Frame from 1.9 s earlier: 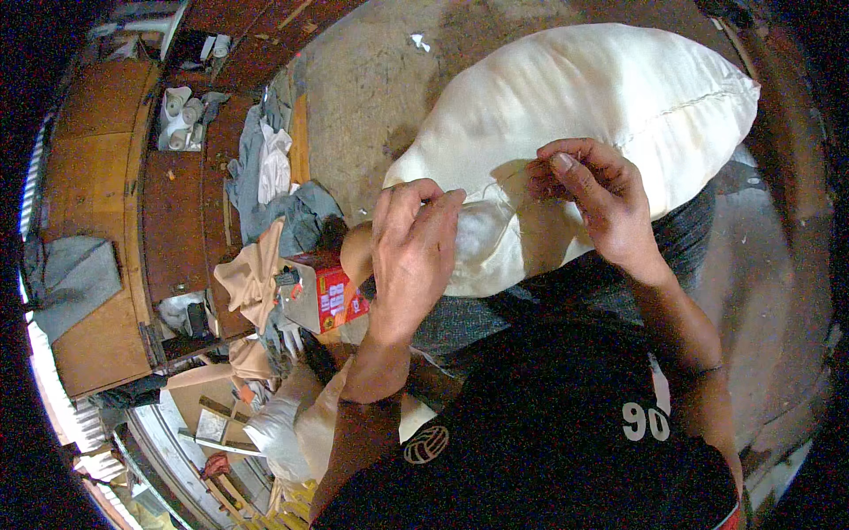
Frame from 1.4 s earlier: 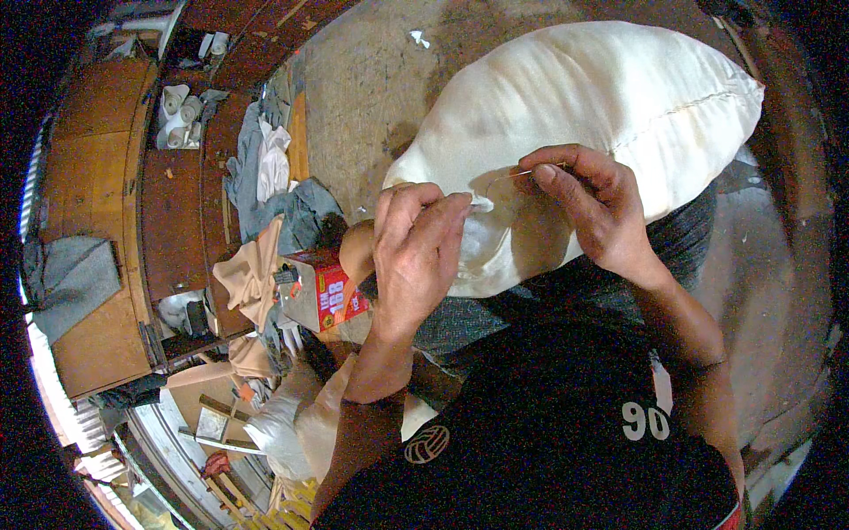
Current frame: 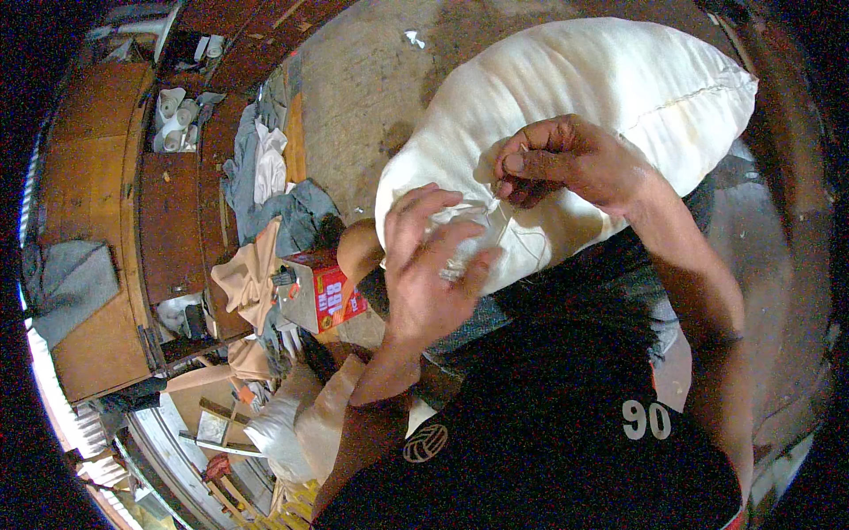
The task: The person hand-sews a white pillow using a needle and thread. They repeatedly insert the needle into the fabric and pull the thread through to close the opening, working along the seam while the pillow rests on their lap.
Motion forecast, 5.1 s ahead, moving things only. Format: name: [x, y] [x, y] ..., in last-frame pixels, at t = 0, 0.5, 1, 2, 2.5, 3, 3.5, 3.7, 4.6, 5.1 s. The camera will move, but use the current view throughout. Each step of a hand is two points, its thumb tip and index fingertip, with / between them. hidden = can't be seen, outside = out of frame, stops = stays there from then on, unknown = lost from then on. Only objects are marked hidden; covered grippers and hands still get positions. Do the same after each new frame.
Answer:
white stuffed pillow: [564, 132] [563, 135] [564, 136] [567, 135] [549, 144] [549, 144] [553, 143] [554, 141] stops
curved needle with thread: [499, 189] [499, 197] [503, 201] [512, 166] [531, 172] [551, 178] [573, 186] [527, 173] [512, 173] [496, 181]
left hand: [485, 244]/[476, 226] [488, 247]/[483, 238] [487, 244]/[484, 235] [467, 406]/[458, 421] [569, 352]/[580, 314] [528, 329]/[541, 317] [455, 220]/[462, 194] [449, 226]/[459, 209] [444, 223]/[448, 202] [445, 221]/[448, 204]
right hand: [509, 163]/[501, 180] [508, 178]/[505, 194] [510, 175]/[508, 192] [507, 163]/[506, 172] [626, 391]/[613, 381] [767, 231]/[754, 210] [594, 189]/[574, 182] [549, 171]/[534, 166] [536, 169]/[523, 166] [517, 182]/[502, 177]

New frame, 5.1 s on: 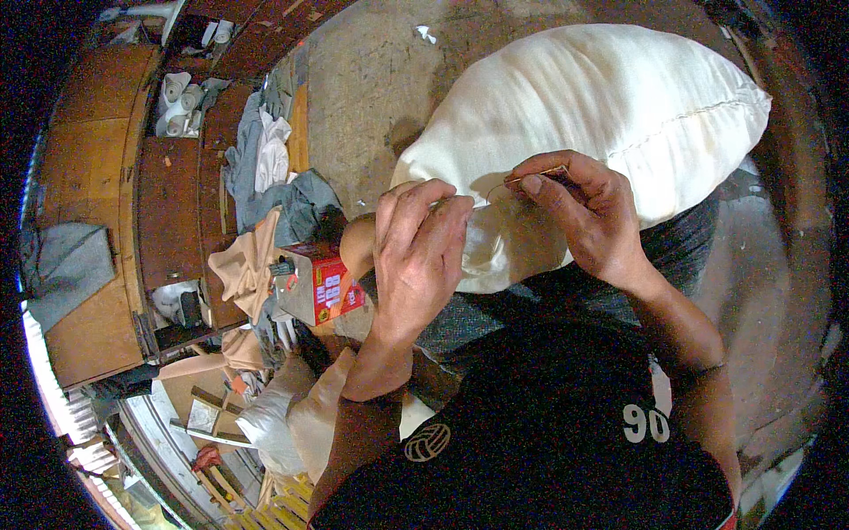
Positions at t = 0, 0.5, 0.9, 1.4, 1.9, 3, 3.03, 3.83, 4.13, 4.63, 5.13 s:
curved needle with thread: [513, 180] [506, 181] [503, 179] [505, 198] [510, 201] [499, 190] [499, 190] [442, 318] [425, 353] [320, 331] [245, 343]
left hand: [459, 218]/[464, 200] [460, 219]/[463, 202] [468, 222]/[459, 206] [491, 246]/[486, 237] [488, 241]/[482, 233] [504, 256]/[508, 252] [506, 262]/[509, 259] [466, 367]/[474, 348] [406, 354]/[412, 344] [268, 324]/[281, 323] [217, 344]/[227, 352]
right hand: [535, 183]/[520, 177] [524, 176]/[515, 179] [512, 162]/[505, 176] [513, 174]/[509, 192] [514, 183]/[514, 201] [508, 186]/[503, 193] [507, 186]/[499, 189] [608, 192]/[591, 169] [626, 142]/[619, 122] [663, 129]/[663, 120] [663, 123]/[664, 112]

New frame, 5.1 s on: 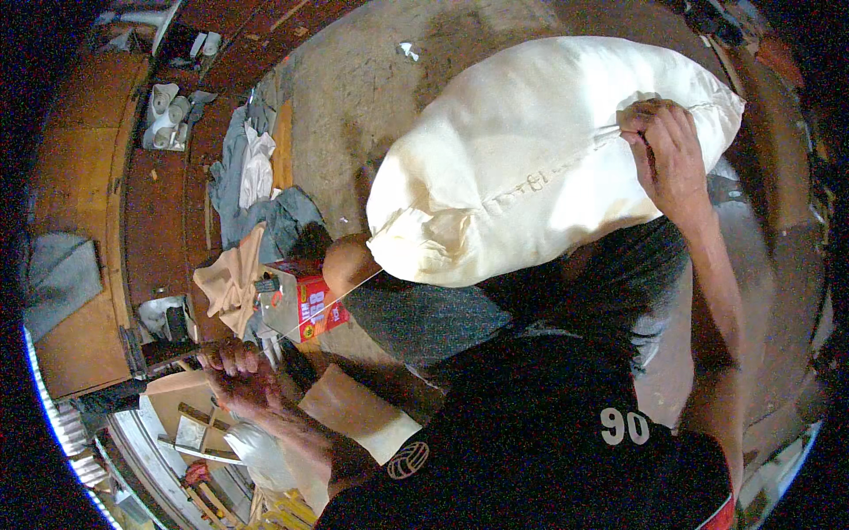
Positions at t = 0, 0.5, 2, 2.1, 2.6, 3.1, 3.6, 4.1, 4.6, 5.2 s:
white stuffed pillow: [547, 156] [550, 154] [553, 156] [557, 156] [550, 160] [552, 158] [536, 165] [535, 163] [555, 161] [590, 125]
curved needle with thread: [232, 358] [215, 358] hidden hidden [266, 335] [303, 321] [330, 337] [299, 284] hidden hidden
left hand: [204, 359]/[215, 367] [197, 350]/[200, 339] [381, 247]/[374, 253] [395, 277]/[376, 277] [269, 325]/[272, 326] [321, 312]/[306, 308] [309, 329]/[337, 334] [284, 279]/[297, 277] [415, 240]/[397, 227] [408, 265]/[383, 235]
right hand: [636, 135]/[636, 124] [632, 131]/[633, 122] [718, 98]/[716, 101] [719, 100]/[716, 100] [714, 97]/[724, 103] [714, 105]/[733, 104] [703, 103]/[709, 104] [694, 106]/[703, 113] [719, 110]/[714, 105] [716, 217]/[711, 211]

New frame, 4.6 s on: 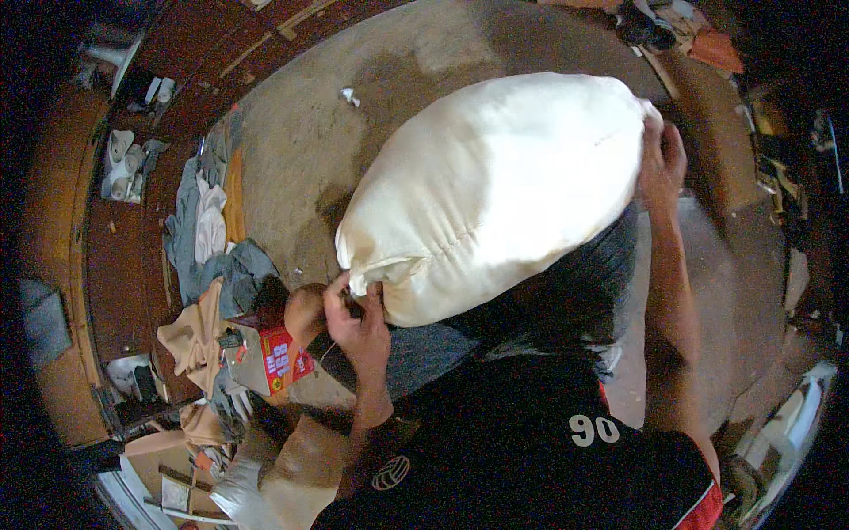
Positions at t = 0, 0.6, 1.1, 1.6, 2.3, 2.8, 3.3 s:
white stuffed pillow: [494, 196] [523, 159] [523, 159] [523, 159] [515, 163] [492, 169] [445, 166]
curved needle with thread: hidden hidden [394, 421] [546, 358] [768, 280] outside [418, 162]
left hand: [370, 286]/[351, 274] [366, 310]/[339, 284] [313, 436]/[292, 382] [257, 364]/[266, 344] [408, 213]/[374, 180] [385, 210]/[368, 207] [358, 234]/[339, 202]
right hand: [649, 120]/[645, 116] [657, 219]/[651, 215] [428, 441]/[421, 435] [565, 366]/[549, 356] [766, 294]/[774, 272] outside [457, 195]/[435, 175]

